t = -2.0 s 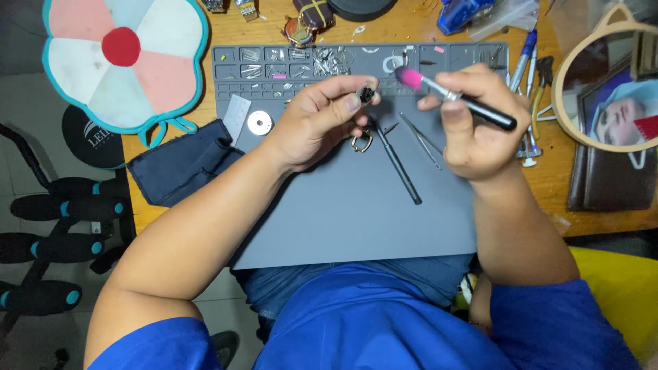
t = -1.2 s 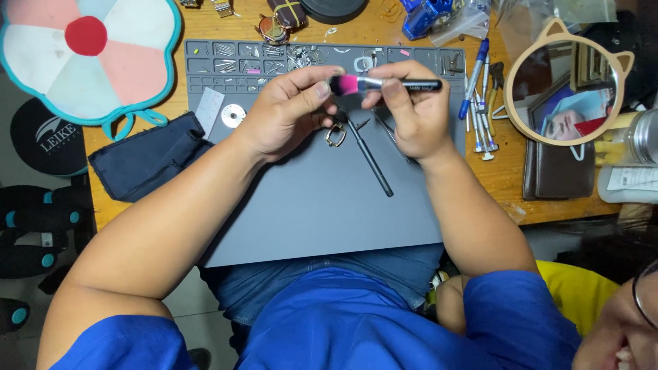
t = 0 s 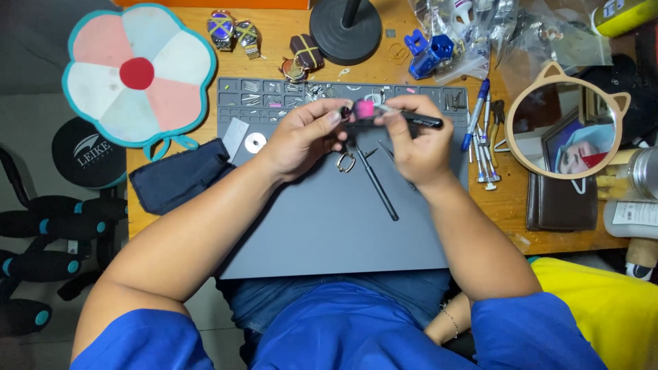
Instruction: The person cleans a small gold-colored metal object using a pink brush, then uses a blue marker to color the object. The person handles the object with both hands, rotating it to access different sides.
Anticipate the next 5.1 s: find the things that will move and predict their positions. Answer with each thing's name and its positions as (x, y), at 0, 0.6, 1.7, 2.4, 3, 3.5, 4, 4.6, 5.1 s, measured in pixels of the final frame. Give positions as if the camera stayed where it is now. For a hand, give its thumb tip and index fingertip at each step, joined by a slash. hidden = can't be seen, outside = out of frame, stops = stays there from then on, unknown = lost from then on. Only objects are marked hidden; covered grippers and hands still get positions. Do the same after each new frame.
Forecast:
pink-bristled brush with black handle: (397, 115) (389, 120) (398, 131) (396, 134) (407, 123) (403, 121) (396, 121) (404, 114) (399, 116)
small gold-faced watch movement: (344, 112) (344, 115) (345, 122) (348, 126) (349, 122) (354, 123) (350, 117) stops
left hand: (338, 115)/(352, 106) (338, 119)/(351, 106) (339, 125)/(352, 113) (342, 130)/(354, 118) (342, 126)/(355, 115) (348, 127)/(358, 114) (345, 123)/(356, 114) stops
right hand: (391, 108)/(388, 104) (384, 113)/(378, 109) (390, 124)/(381, 117) (393, 129)/(383, 121) (404, 119)/(387, 116) (400, 113)/(391, 111) (387, 119)/(383, 115) (395, 111)/(389, 104) (389, 113)/(385, 109)

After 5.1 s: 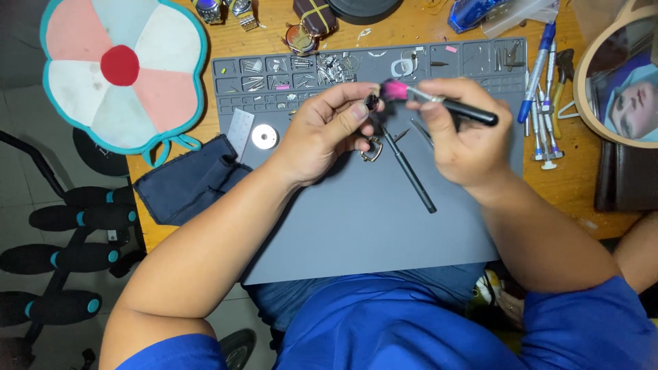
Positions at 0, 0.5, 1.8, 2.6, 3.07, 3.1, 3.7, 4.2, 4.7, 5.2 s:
pink-bristled brush with black handle: (440, 102) (437, 104) (425, 124) (442, 125) (440, 122) (436, 134) (460, 112) (458, 103) (427, 122) (435, 132)
small gold-faced watch movement: (371, 102) (373, 104) (370, 104) (378, 116) (375, 110) (377, 110) (376, 113) (375, 112) stops
left hand: (365, 107)/(379, 91) (365, 111)/(378, 93) (364, 112)/(378, 91) (374, 125)/(389, 103) (371, 121)/(383, 99) (371, 119)/(382, 98) (370, 123)/(381, 102) (368, 123)/(379, 101) (366, 114)/(375, 97) (367, 116)/(379, 97)
right hand: (426, 100)/(419, 91) (422, 97)/(417, 89) (406, 126)/(405, 110) (429, 122)/(413, 119) (429, 125)/(411, 117) (422, 133)/(403, 127) (446, 110)/(438, 95) (445, 99)/(442, 86) (413, 118)/(411, 105) (416, 127)/(411, 113)

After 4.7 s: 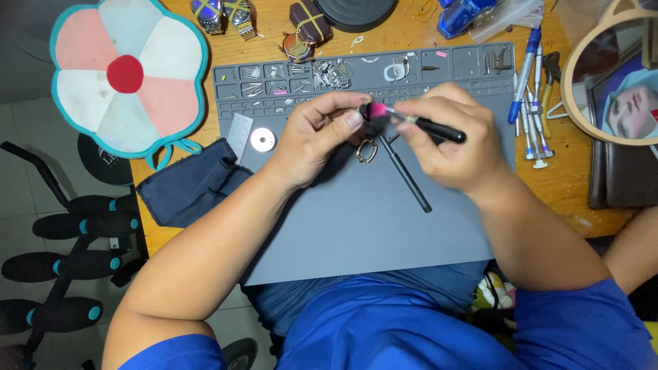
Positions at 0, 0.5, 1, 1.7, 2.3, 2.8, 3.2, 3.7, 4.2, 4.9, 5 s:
pink-bristled brush with black handle: (414, 121) (421, 130) (432, 118) (445, 119) (440, 126) (443, 96) (443, 105) (444, 104) (441, 103) (427, 124) (435, 106)
right hand: (401, 118)/(399, 106) (403, 126)/(399, 113) (423, 116)/(408, 111) (434, 121)/(421, 108) (427, 132)/(418, 111) (429, 92)/(427, 86) (440, 102)/(427, 92) (431, 98)/(428, 92) (426, 96)/(428, 88) (407, 128)/(405, 113) (420, 102)/(421, 91)

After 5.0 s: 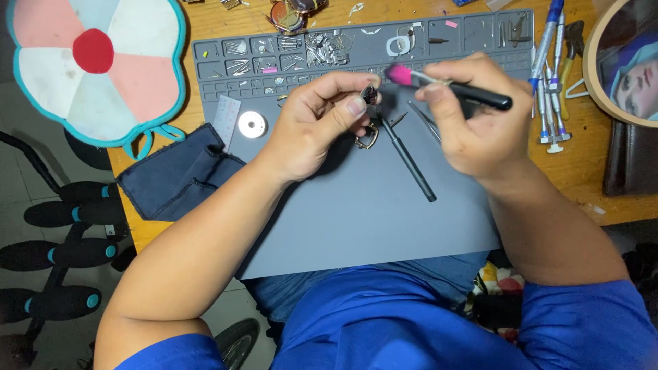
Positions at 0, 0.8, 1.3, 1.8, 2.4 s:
pink-bristled brush with black handle: (447, 86) (435, 100) (449, 115) (458, 93) (455, 72)
left hand: (360, 102)/(374, 84) (361, 103)/(376, 84) (366, 110)/(379, 89) (366, 110)/(376, 86) (369, 114)/(371, 85)
right hand: (429, 82)/(430, 69) (413, 99)/(416, 86) (433, 118)/(425, 103) (444, 88)/(436, 75) (436, 83)/(430, 73)

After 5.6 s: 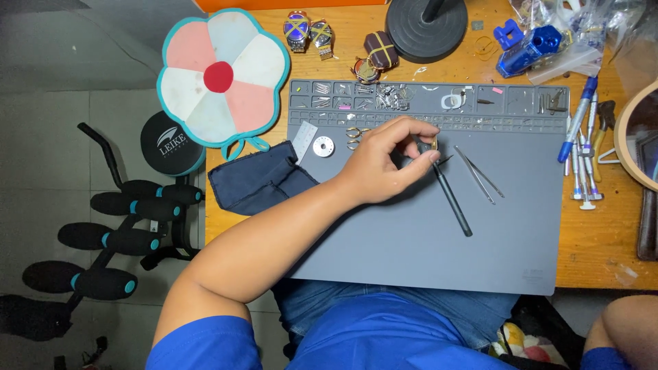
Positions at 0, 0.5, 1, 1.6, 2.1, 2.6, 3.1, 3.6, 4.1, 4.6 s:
pink-bristled brush with black handle: hidden (600, 193) (502, 144) (490, 149) (501, 144) (511, 143) (502, 151) (506, 161) (491, 156) (489, 158)
left hand: (431, 154)/(435, 135) (427, 143)/(435, 121) (428, 143)/(436, 124) (427, 145)/(433, 127) (432, 150)/(436, 127) stops

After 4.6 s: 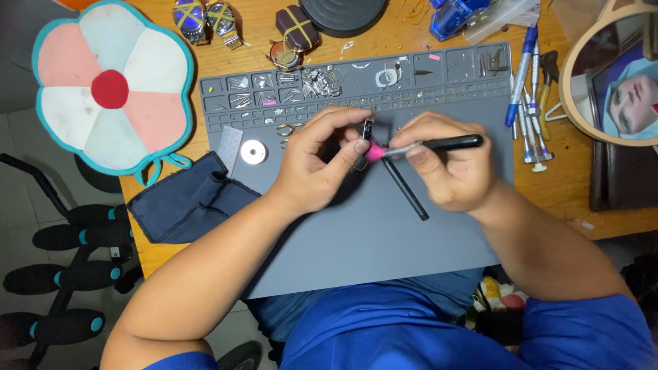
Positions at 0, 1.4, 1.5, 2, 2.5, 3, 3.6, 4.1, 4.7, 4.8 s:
pink-bristled brush with black handle: (423, 147) (411, 149) (431, 141) (418, 135) (429, 148) (468, 118) (411, 135) (429, 144) (415, 165) (414, 166)
small gold-faced watch movement: (367, 129) (359, 129) (361, 131) (358, 126) (367, 144) (375, 148) (377, 145) (366, 131) stops
left hand: (364, 141)/(368, 115) (354, 136)/(361, 118) (354, 138)/(362, 120) (351, 135)/(358, 115) (381, 156)/(377, 117) (375, 147)/(371, 111) (378, 152)/(369, 120) (366, 145)/(345, 103) (368, 142)/(353, 114) (367, 142)/(354, 113)
right hand: (413, 140)/(395, 144) (395, 147)/(389, 139) (424, 136)/(412, 131) (406, 129)/(400, 128) (416, 139)/(404, 144) (461, 109)/(444, 104) (390, 145)/(395, 131) (410, 140)/(407, 130) (396, 160)/(394, 151) (395, 162)/(392, 153)

